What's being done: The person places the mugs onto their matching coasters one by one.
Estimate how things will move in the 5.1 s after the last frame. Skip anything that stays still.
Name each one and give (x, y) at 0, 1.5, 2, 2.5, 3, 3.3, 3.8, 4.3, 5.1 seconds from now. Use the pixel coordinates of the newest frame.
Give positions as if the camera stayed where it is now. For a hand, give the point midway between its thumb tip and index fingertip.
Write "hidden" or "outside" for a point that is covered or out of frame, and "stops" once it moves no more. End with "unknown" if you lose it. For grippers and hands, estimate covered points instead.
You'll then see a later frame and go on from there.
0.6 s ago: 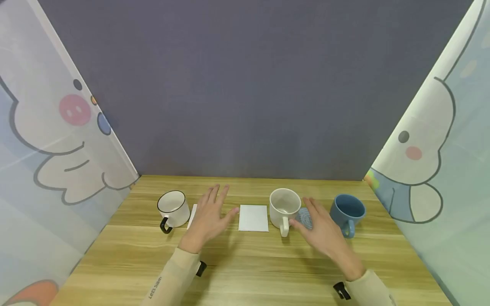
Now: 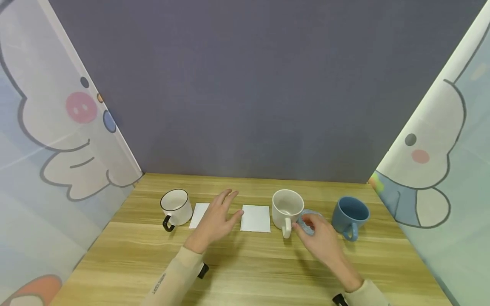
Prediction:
left hand: (239, 205) (245, 213) (246, 219) (244, 226) stops
right hand: (299, 226) (285, 232) (284, 233) (284, 233) (284, 231) (283, 229) (284, 230) (285, 229) (283, 225)

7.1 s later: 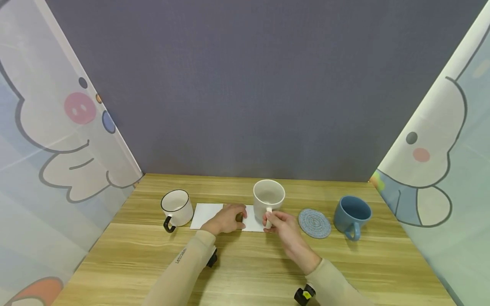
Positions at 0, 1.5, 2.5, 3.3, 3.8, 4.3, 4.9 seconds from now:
plain cream mug: (269, 201) (261, 202) stops
right hand: (264, 220) (255, 218) (251, 225) (267, 221) (286, 217) (299, 214) (324, 220)

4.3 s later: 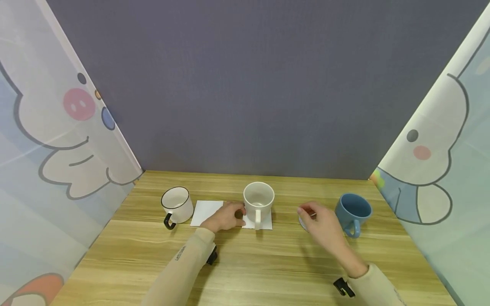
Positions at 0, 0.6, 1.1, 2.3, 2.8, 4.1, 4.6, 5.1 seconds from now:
left hand: (244, 224) (245, 224) (245, 224) (244, 224) (244, 224) (238, 215) (238, 200) (248, 194)
right hand: (300, 212) (325, 218) (348, 215) (360, 229) (355, 228) stops

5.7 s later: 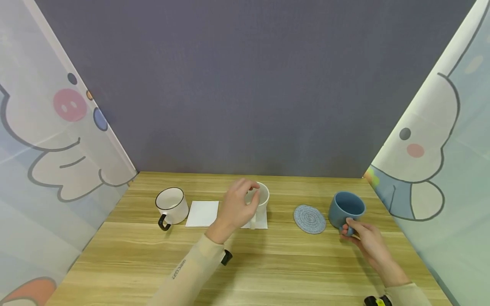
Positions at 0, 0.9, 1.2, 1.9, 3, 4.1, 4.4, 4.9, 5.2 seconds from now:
left hand: (258, 193) (286, 192) (294, 191) (303, 203) (304, 219) (300, 227) stops

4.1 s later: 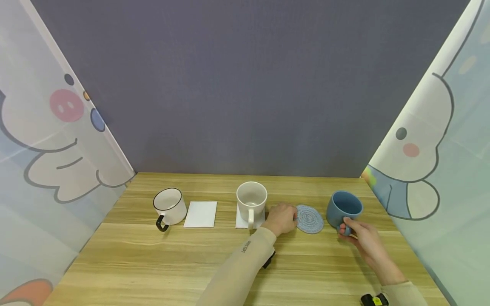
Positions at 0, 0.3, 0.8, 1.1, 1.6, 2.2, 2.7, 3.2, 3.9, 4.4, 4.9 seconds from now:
blue mug: (345, 210) (345, 210) (343, 209) (344, 208) (344, 205) (339, 202) (330, 203) (324, 203) (316, 204) (313, 207) (313, 207)
right hand: (346, 225) (347, 225) (348, 222) (349, 221) (350, 221) (345, 222) (335, 222) (329, 222) (320, 220) (317, 223) (317, 225)

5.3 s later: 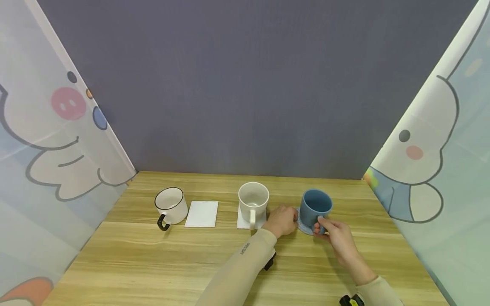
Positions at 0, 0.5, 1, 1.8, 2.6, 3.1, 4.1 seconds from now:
left hand: (298, 227) (299, 222) (303, 223) (286, 238) (253, 228) (227, 211) (170, 203)

